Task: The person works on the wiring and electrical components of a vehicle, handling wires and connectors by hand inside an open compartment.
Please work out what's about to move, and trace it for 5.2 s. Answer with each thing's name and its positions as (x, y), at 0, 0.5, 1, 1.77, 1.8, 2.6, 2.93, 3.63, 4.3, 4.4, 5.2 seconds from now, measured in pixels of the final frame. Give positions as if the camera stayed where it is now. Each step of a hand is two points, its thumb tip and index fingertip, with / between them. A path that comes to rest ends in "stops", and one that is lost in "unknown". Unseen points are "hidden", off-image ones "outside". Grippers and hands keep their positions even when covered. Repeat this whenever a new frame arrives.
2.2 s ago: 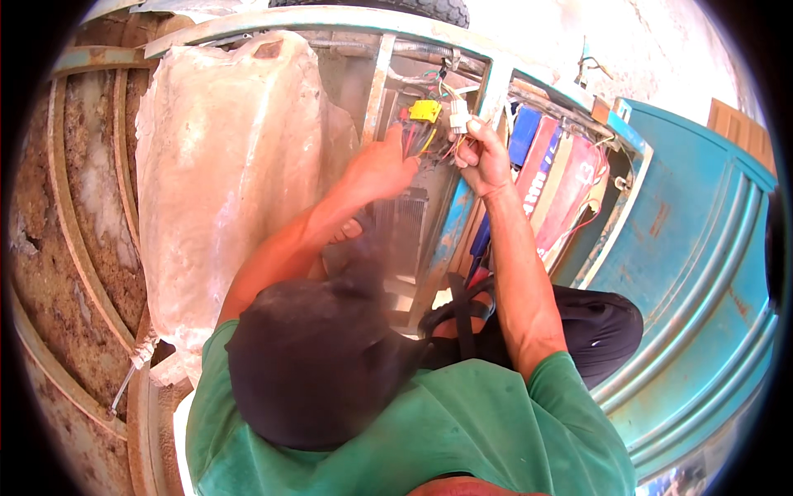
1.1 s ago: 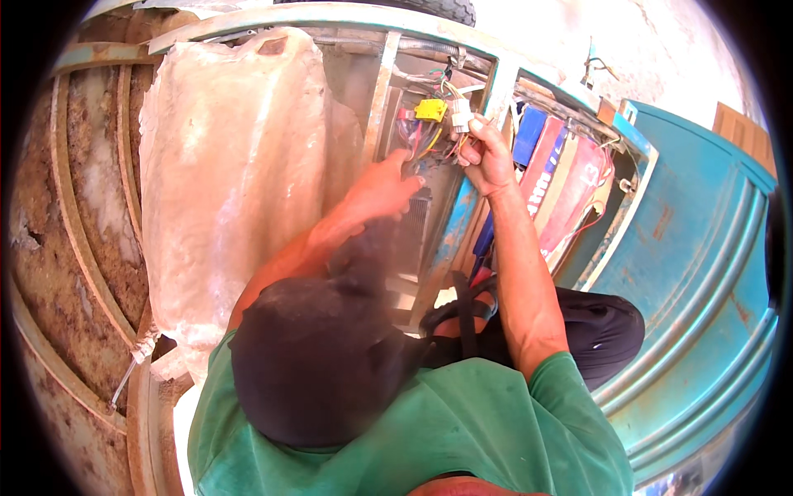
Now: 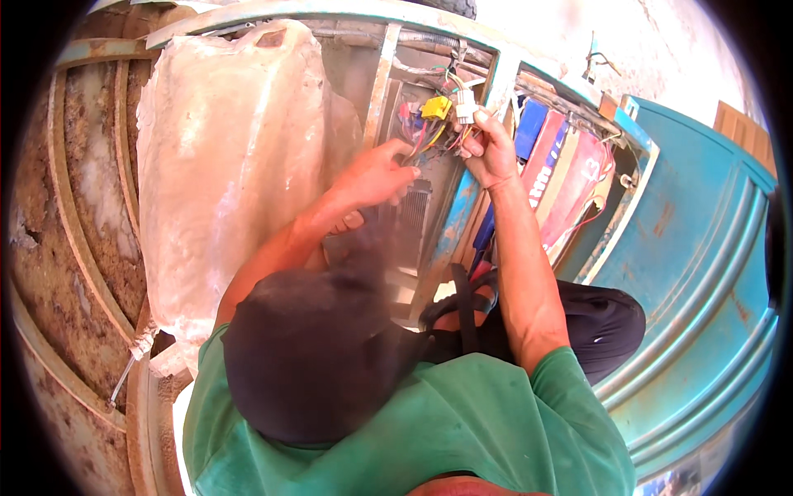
wire bundle with white and yellow connectors: (447, 122) (447, 119) (450, 118) (447, 112) (446, 112) (435, 112) (435, 110) (430, 112) (423, 113) stops
left hand: (415, 168)/(409, 152) (407, 169)/(401, 151) (436, 142)/(424, 122) (437, 135)/(435, 122) (435, 134)/(433, 123) (418, 129)/(420, 127) (418, 148)/(416, 140) (398, 133)/(400, 134) (393, 127)/(394, 122) (392, 127)/(393, 123) (396, 134)/(401, 134)
right hand: (478, 114)/(463, 110) (477, 113)/(461, 109) (478, 113)/(461, 106) (464, 116)/(445, 105) (461, 117)/(443, 105) (441, 126)/(433, 108) (443, 122)/(435, 105) (436, 119)/(440, 103) (433, 125)/(436, 106) (434, 126)/(437, 108) (412, 147)/(413, 135)

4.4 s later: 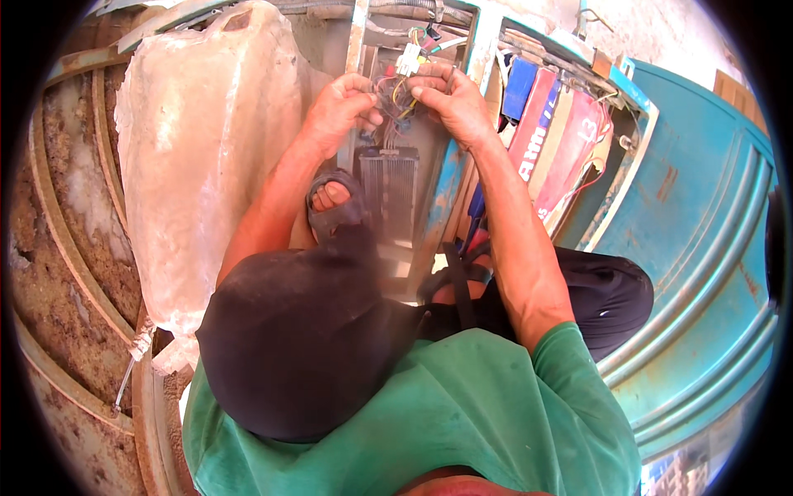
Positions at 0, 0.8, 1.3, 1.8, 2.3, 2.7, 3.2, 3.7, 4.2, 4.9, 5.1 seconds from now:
left hand: (372, 95)/(373, 91) (376, 102)/(382, 101) (377, 99)/(385, 101) (376, 103)/(380, 106) (365, 99)/(369, 102) (383, 102)/(379, 101) (395, 100)/(395, 87) (391, 96)/(397, 97) stops
right hand: (416, 90)/(418, 72) (394, 113)/(394, 101) (428, 95)/(428, 90) (431, 105)/(436, 106) (421, 89)/(427, 97) (417, 93)/(422, 97) (415, 109)/(424, 111) (415, 98)/(412, 52) (421, 96)/(410, 68) stops

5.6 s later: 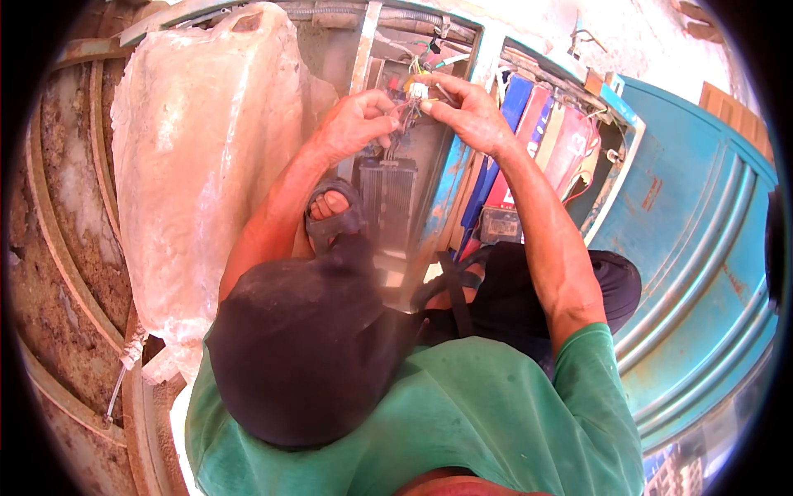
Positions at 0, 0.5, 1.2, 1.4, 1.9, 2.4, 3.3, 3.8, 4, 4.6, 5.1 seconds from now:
wire bundle with white and yellow connectors: (415, 95) (415, 100) (414, 100) (413, 101) (413, 103) (409, 100) (412, 100) (410, 99) (406, 99) (401, 104) (405, 99)
left hand: (395, 122)/(393, 120) (393, 118)/(392, 120) (387, 115)/(386, 118) (385, 116)/(385, 118) (386, 117)/(386, 121) (377, 111)/(378, 110) (386, 122)/(390, 117) (397, 130)/(396, 130) (389, 130)/(387, 132) (381, 144)/(380, 140) (386, 138)/(383, 136)
right hand: (424, 106)/(415, 84) (436, 118)/(446, 100) (421, 132)/(422, 125) (416, 140)/(411, 135) (400, 145)/(419, 145) (411, 132)/(415, 128) (422, 123)/(423, 123) (418, 123)/(417, 120) (410, 128)/(409, 125) (397, 143)/(398, 139) (403, 139)/(401, 133)

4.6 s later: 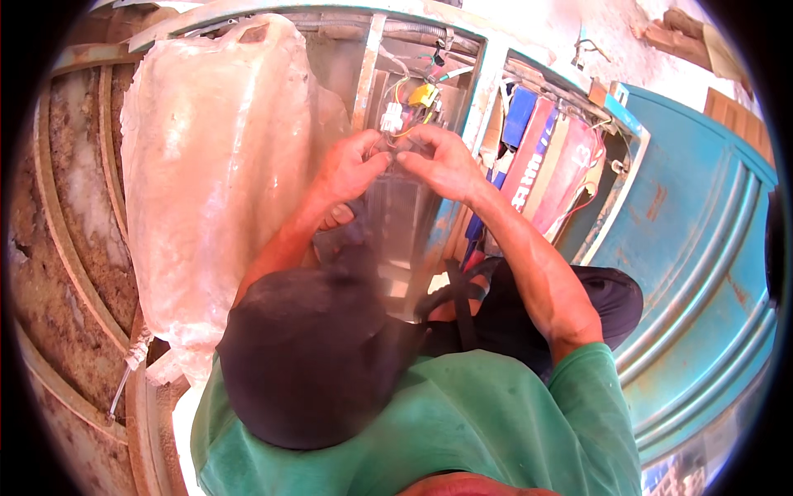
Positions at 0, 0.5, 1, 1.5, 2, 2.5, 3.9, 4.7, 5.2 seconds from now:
wire bundle with white and yellow connectors: (405, 117) (410, 112) (410, 113) (405, 116) (403, 114) (398, 114) (399, 119) (421, 119) (415, 117)
left hand: (386, 156)/(385, 152) (391, 150)/(388, 148) (395, 150)/(387, 149) (380, 156)/(379, 154) (379, 154)/(378, 152) (354, 136)/(354, 139) (357, 140)/(357, 137) (402, 125)/(398, 119) (393, 139)/(394, 132)
right hand: (401, 156)/(402, 151) (407, 152)/(405, 145) (408, 153)/(406, 144) (399, 163)/(397, 155) (399, 163)/(398, 151) (422, 137)/(422, 124) (420, 129)/(428, 129) (429, 138)/(426, 131) (435, 139)/(429, 132)

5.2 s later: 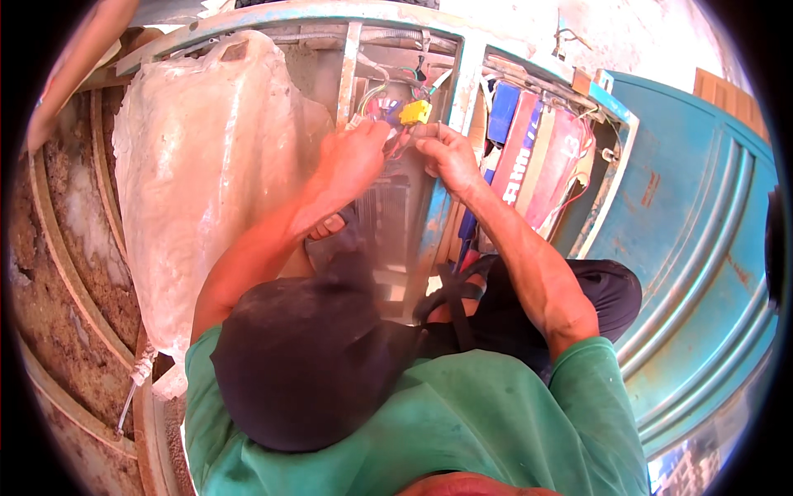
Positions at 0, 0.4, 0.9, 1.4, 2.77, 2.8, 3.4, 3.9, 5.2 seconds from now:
left hand: (377, 145)/(378, 138) (379, 146)/(387, 132) (387, 139)/(385, 134) (381, 123)/(381, 110) (401, 103)/(388, 101) (401, 103)/(388, 101) (396, 100)/(385, 97) (412, 105)/(401, 103) (396, 100)/(386, 97)
right hand: (419, 141)/(413, 135) (419, 144)/(412, 135) (418, 144)/(411, 135) (416, 145)/(407, 133) (410, 146)/(418, 122) (410, 147)/(419, 121) (416, 158)/(425, 132) (414, 156)/(429, 123) (404, 168)/(409, 136)

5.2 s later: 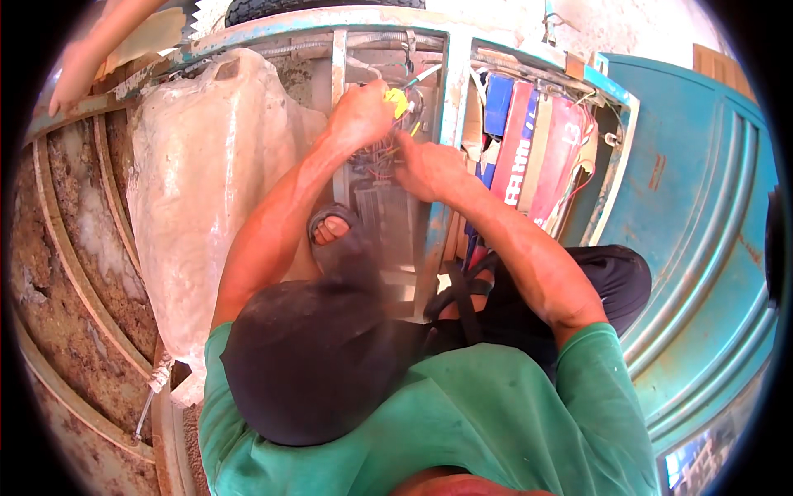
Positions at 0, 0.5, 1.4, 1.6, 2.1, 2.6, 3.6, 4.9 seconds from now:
wire bundle with white and yellow connectors: (392, 122) (393, 120) (379, 123) (380, 125) (382, 125) (382, 125) (375, 129) (411, 116)
left hand: (390, 101)/(380, 100) (396, 105)/(390, 99) (358, 141)/(343, 129) (361, 143)/(351, 135) (365, 143)/(358, 135) (362, 142)/(357, 134) (350, 146)/(352, 138) (415, 164)/(426, 139)
right hand: (404, 168)/(407, 136) (378, 167)/(384, 132) (383, 174)/(371, 152) (382, 175)/(371, 153) (382, 175)/(371, 153) (411, 136)/(406, 117) (386, 103)/(384, 90) (411, 79)/(405, 77)

